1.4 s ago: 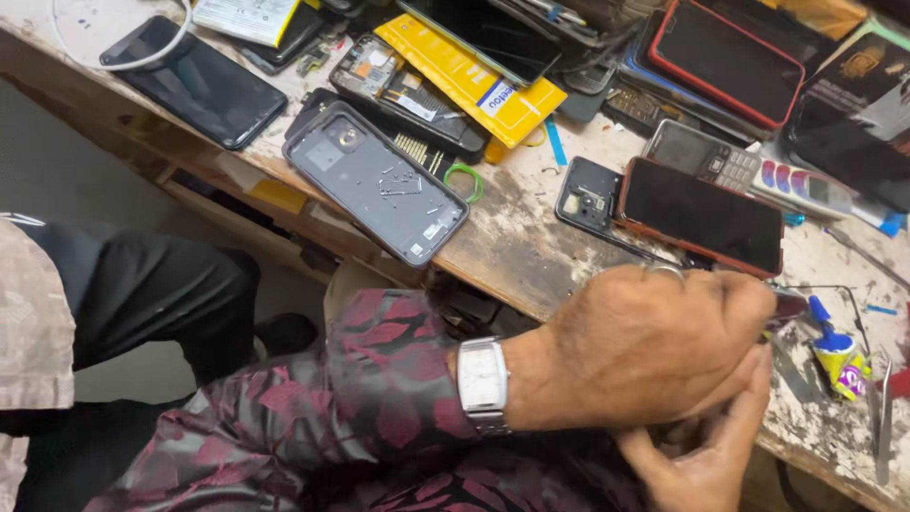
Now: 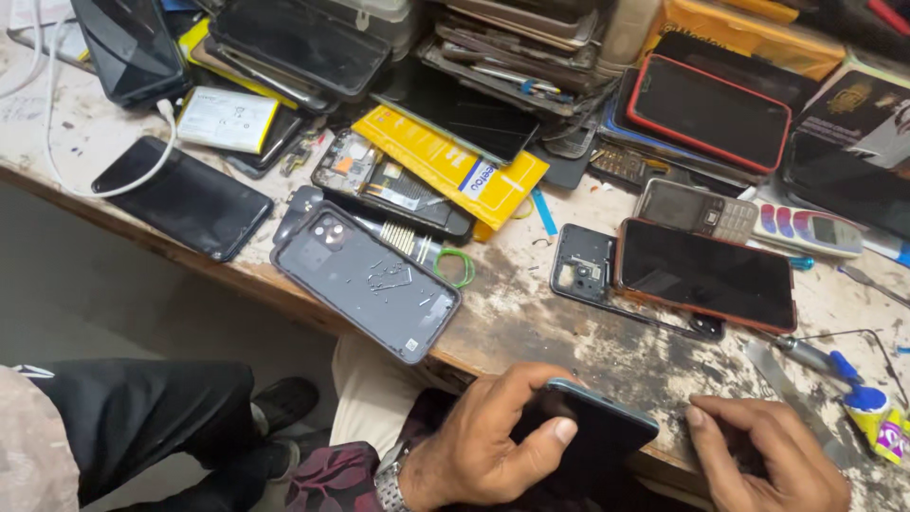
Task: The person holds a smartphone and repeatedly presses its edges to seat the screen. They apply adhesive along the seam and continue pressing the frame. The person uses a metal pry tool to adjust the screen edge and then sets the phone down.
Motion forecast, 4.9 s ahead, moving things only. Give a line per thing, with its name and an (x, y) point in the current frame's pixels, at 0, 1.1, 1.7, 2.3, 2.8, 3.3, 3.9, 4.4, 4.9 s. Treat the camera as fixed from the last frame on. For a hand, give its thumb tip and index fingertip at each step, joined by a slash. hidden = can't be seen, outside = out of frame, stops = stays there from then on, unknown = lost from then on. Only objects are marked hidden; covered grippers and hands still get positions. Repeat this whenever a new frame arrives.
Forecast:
black smartphone with blue edge: (590, 444) (562, 410) (579, 411) (597, 428) (595, 463) (594, 423) (630, 432) outside outside
thin black bezel strip: (872, 333) hidden hidden hidden (787, 439) (829, 461) (836, 465) (772, 511) outside
left hand: (563, 430)/(570, 379) (555, 370)/(568, 330) (574, 366)/(589, 323) (601, 368)/(615, 301) (606, 395)/(633, 395) (635, 382)/(641, 321) (673, 427)/(676, 373) outside/(700, 504) outside
right hand: (696, 410)/(704, 397) (898, 350)/(895, 342) (884, 334)/(884, 320) outside (789, 467)/(810, 437) (835, 460)/(854, 434) (839, 487)/(855, 458) outside/(786, 492) outside

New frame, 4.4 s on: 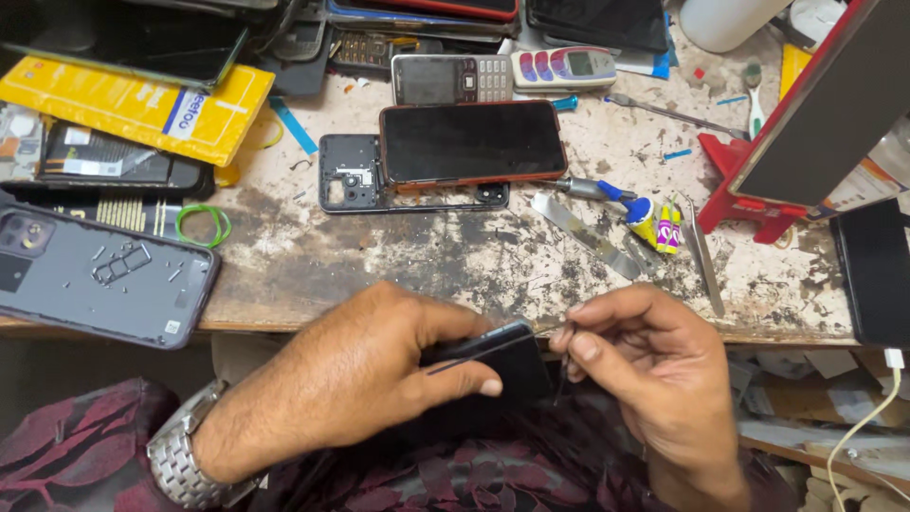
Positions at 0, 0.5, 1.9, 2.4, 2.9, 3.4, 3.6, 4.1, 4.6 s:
black smartphone with blue edge: (476, 387) (488, 421) (489, 424) (489, 436) (486, 438) (498, 439) stops
thin black bezel strip: (563, 333) (545, 366) (531, 373) (522, 378) stops
left hand: (502, 388)/(503, 353) (517, 433)/(520, 376) (498, 443)/(490, 360) (488, 456)/(495, 360) (484, 447)/(510, 382) stops
right hand: (579, 340)/(580, 311) (559, 380)/(560, 356) (553, 390)/(562, 363) (545, 391)/(550, 365) (540, 394)/(540, 372) (542, 405)/(545, 364) (546, 406)/(552, 366) (548, 400)/(549, 372) (542, 401)/(545, 374)

